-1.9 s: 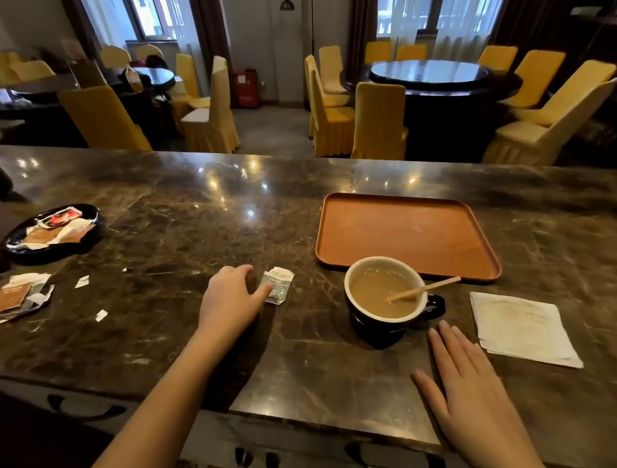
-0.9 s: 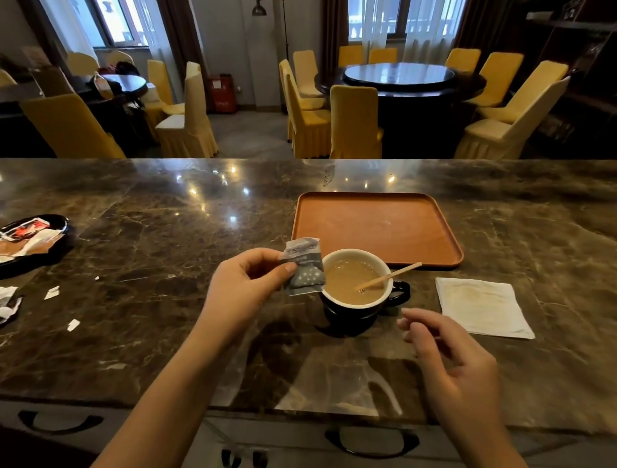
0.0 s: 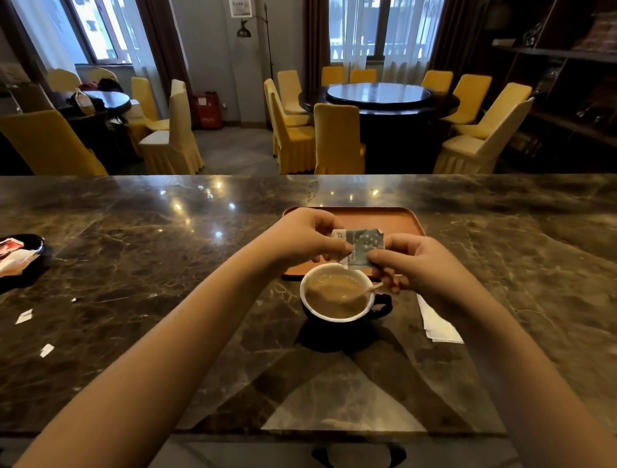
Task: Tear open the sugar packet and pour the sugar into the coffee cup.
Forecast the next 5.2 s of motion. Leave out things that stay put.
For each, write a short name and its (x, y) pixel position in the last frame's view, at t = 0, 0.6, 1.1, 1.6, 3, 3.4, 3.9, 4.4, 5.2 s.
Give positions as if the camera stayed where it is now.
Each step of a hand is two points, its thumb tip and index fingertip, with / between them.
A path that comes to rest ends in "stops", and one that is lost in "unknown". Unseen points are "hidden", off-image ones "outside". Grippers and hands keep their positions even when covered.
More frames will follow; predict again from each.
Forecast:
gray-green and white sugar packet: (359, 248) (349, 245) (342, 251) (340, 252) (340, 253) (340, 251) (341, 252) (346, 249) (374, 225)
left hand: (352, 247)/(349, 243) (345, 247)/(340, 252) (341, 255)/(335, 258) (335, 257)/(334, 258) (335, 258)/(332, 259) (334, 257)/(333, 257) (335, 258)/(333, 258) (336, 250)/(340, 235) (362, 239)/(358, 230)
right hand: (367, 255)/(362, 259) (355, 244)/(353, 249) (350, 251)/(344, 254) (346, 253)/(347, 257) (345, 254)/(346, 257) (346, 253)/(347, 255) (347, 253)/(347, 255) (357, 251)/(352, 253) (367, 239)/(358, 224)

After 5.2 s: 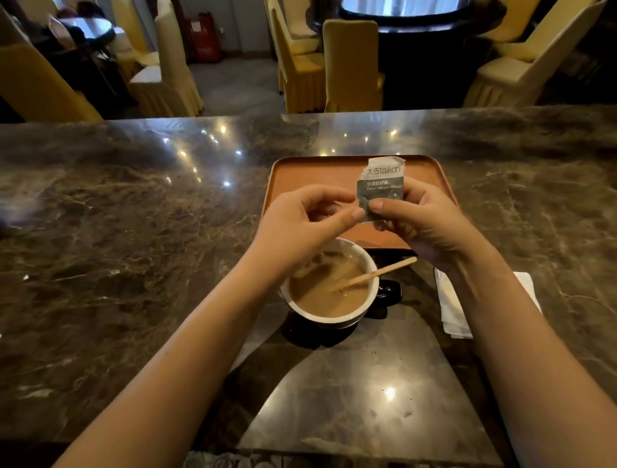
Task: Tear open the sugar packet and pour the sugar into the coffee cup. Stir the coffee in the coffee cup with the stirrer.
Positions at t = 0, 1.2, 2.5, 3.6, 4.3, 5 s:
gray-green and white sugar packet: (381, 188) (207, 243) (199, 296) (177, 303) stops
wooden stirrer: (374, 274) (374, 274) (342, 269) (383, 281) (368, 290) (364, 290)
left hand: (362, 210)/(358, 195) (202, 230)/(211, 214) (192, 283)/(180, 270) (267, 310)/(252, 263) stops
right hand: (370, 208)/(359, 186) (246, 217)/(236, 210) (364, 243)/(346, 251) (392, 246)/(376, 272) (381, 261)/(365, 285) (370, 263)/(354, 288)

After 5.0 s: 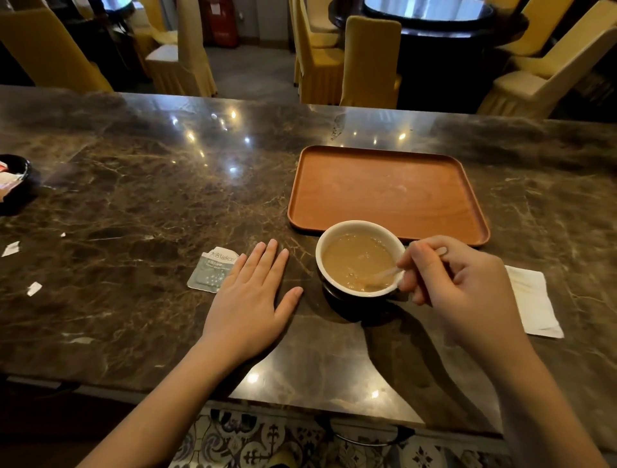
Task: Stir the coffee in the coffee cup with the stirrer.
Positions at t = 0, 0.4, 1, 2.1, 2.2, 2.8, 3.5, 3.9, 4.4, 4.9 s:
wooden stirrer: (402, 267) (408, 245) (422, 253) (422, 243) (420, 239) (415, 244) (423, 257) (436, 265) (448, 282) (522, 298)
right hand: (411, 243)/(393, 264) (418, 222)/(400, 237) (430, 228)/(414, 247) (438, 223)/(419, 237) (436, 223)/(418, 234) (429, 232)/(415, 239) (436, 252)/(424, 251) (451, 265)/(435, 256) (486, 313)/(468, 289) (552, 327)/(548, 356)

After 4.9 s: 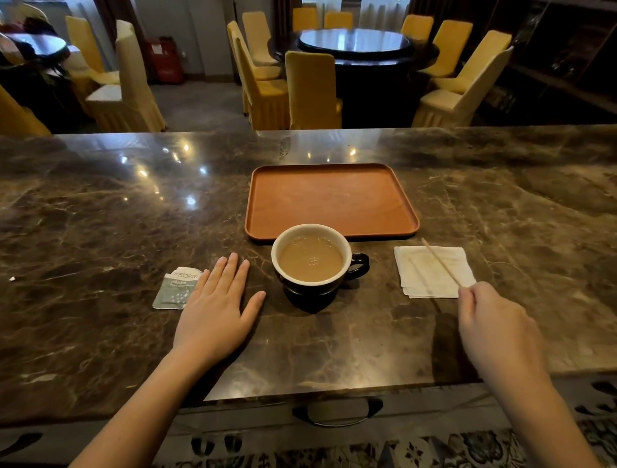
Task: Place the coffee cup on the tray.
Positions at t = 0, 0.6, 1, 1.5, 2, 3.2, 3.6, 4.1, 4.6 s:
wooden stirrer: (444, 267) (415, 294) (415, 307) stops
black coffee cup with white interior: (311, 262) (311, 262) (311, 262) (312, 261) (313, 261) (327, 180) stops
right hand: (465, 284)/(468, 309) (412, 296)/(424, 317) (399, 280)/(429, 290) (354, 250)/(352, 269) (351, 249)/(359, 272) (362, 173)/(367, 192) (354, 172)/(359, 188) (354, 172)/(354, 188) (358, 182)/(349, 175)

